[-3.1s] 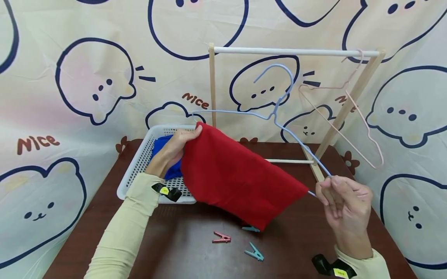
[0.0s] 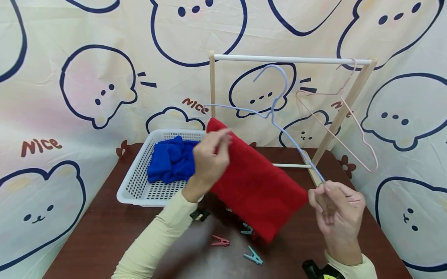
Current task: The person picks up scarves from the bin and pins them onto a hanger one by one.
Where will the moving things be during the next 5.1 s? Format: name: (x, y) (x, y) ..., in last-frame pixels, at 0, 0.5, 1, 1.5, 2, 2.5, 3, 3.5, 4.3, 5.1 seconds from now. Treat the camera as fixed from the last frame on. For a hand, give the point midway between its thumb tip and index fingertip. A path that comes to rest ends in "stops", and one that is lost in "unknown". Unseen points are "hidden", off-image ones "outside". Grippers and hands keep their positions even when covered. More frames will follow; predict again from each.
light blue wire hanger: (272, 115) (284, 115) (316, 107) (335, 108) (317, 115) (305, 122) (305, 122) (303, 109) (279, 117) (304, 111)
red scarf: (256, 183) (257, 180) (269, 172) (279, 174) (269, 177) (265, 181) (273, 179) (273, 163) (254, 167) (275, 169)
left hand: (228, 135) (212, 139) (218, 132) (225, 145) (233, 142) (231, 133) (223, 139) (279, 170) (292, 183) (239, 198)
right hand: (320, 188) (333, 187) (365, 189) (382, 197) (364, 193) (354, 195) (356, 193) (347, 182) (328, 187) (347, 186)

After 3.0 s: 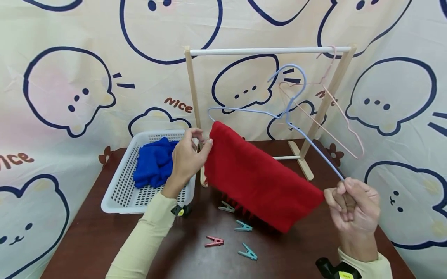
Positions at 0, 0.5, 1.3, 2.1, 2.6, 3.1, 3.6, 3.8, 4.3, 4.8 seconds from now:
light blue wire hanger: (286, 116) (283, 102) (260, 113) (285, 105) (297, 100) (302, 103) (300, 109) (302, 109) (301, 112) (300, 114)
red scarf: (258, 177) (257, 161) (237, 166) (259, 167) (267, 162) (269, 163) (271, 169) (272, 169) (275, 172) (273, 176)
red clothespin: (214, 242) (214, 242) (214, 242) (214, 242) (214, 242) (214, 242) (217, 238) (216, 235) (213, 230) (206, 202)
left hand: (206, 138) (263, 167) (277, 180) (226, 198) (209, 225) (207, 236) (206, 236) (206, 234) (206, 227) (201, 201)
right hand: (340, 186) (330, 175) (312, 182) (331, 179) (343, 179) (350, 181) (346, 184) (347, 185) (346, 188) (350, 191)

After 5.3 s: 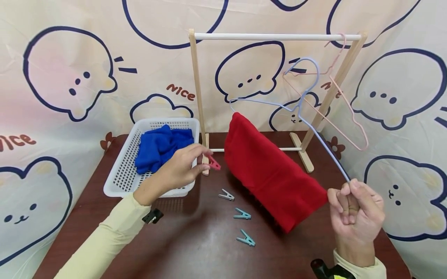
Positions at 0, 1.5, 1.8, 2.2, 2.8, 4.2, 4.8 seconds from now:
light blue wire hanger: (299, 108) (291, 103) (286, 104) (277, 106) (268, 111) (261, 110) (272, 110)
red scarf: (271, 173) (262, 170) (259, 171) (255, 172) (250, 176) (240, 173) (250, 172)
red clothespin: (214, 163) (220, 112) (219, 109) (217, 112) (210, 117) hidden (230, 123)
left hand: (206, 162) (215, 107) (216, 105) (213, 105) (209, 110) (208, 116) (201, 128)
right hand: (346, 188) (344, 186) (340, 186) (334, 184) (330, 190) (316, 183) (319, 181)

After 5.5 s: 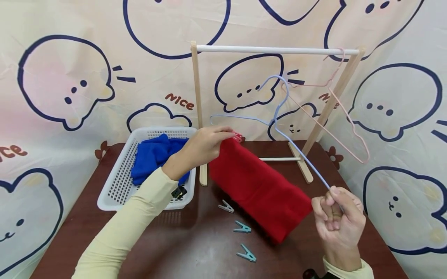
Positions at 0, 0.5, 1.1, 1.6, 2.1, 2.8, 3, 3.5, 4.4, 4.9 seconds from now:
light blue wire hanger: (274, 122) (271, 124) (270, 128) (262, 136) (273, 129) (300, 109) (304, 106) (292, 113) (276, 120) (270, 122)
red scarf: (256, 187) (255, 191) (258, 196) (257, 204) (263, 196) (272, 181) (278, 179) (268, 187) (262, 192) (259, 192)
red clothespin: (237, 137) (233, 141) (228, 145) (219, 155) (217, 147) (210, 139) (213, 138) (216, 129) (208, 129) (209, 128)
left hand: (226, 138) (232, 138) (229, 149) (220, 159) (221, 152) (209, 142) (211, 139) (214, 126) (209, 123) (207, 125)
right hand: (329, 197) (328, 199) (328, 202) (325, 203) (330, 201) (370, 193) (376, 191) (366, 194) (354, 201) (342, 194)

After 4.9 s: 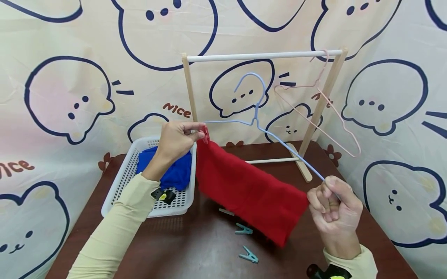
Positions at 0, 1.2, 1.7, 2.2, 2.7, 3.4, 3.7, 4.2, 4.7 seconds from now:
light blue wire hanger: (256, 122) (262, 120) (275, 113) (287, 106) (297, 101) (299, 104) (297, 107) (293, 111) (291, 113)
red scarf: (249, 189) (250, 186) (257, 178) (265, 173) (270, 170) (273, 170) (273, 174) (272, 176) (271, 180)
red clothespin: (205, 133) (210, 131) (221, 121) (230, 113) (264, 217) stops
teal clothespin: (244, 230) (244, 230) (244, 230) (244, 230) (244, 230) (244, 230) (244, 230) (242, 228) (236, 227)
left hand: (199, 129) (193, 136) (201, 176) (220, 201) (232, 227) (232, 228) (234, 232) (230, 231) (227, 224)
right hand: (326, 186) (327, 185) (338, 184) (352, 182) (362, 181) (362, 185) (361, 187) (357, 188) (357, 188)

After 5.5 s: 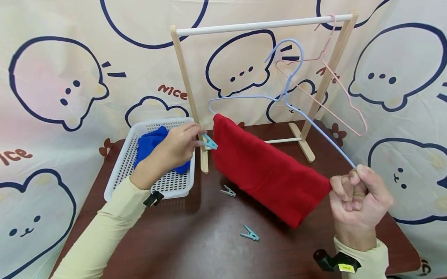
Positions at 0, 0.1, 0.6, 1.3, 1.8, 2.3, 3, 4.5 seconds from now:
light blue wire hanger: (285, 98) (282, 97) (275, 98) (267, 95) (254, 98) (251, 99) (264, 94) (304, 80)
red scarf: (268, 170) (266, 171) (259, 172) (252, 171) (248, 176) (246, 174) (250, 168) (276, 154)
teal clothespin: (210, 143) (208, 137) (206, 121) (206, 120) (206, 125) (206, 124) (211, 115) (243, 99)
left hand: (200, 138) (199, 133) (198, 118) (200, 116) (202, 121) (203, 119) (185, 145) (243, 226)
right hand: (359, 179) (356, 178) (349, 177) (344, 174) (334, 171) (325, 170) (335, 168) (373, 166)

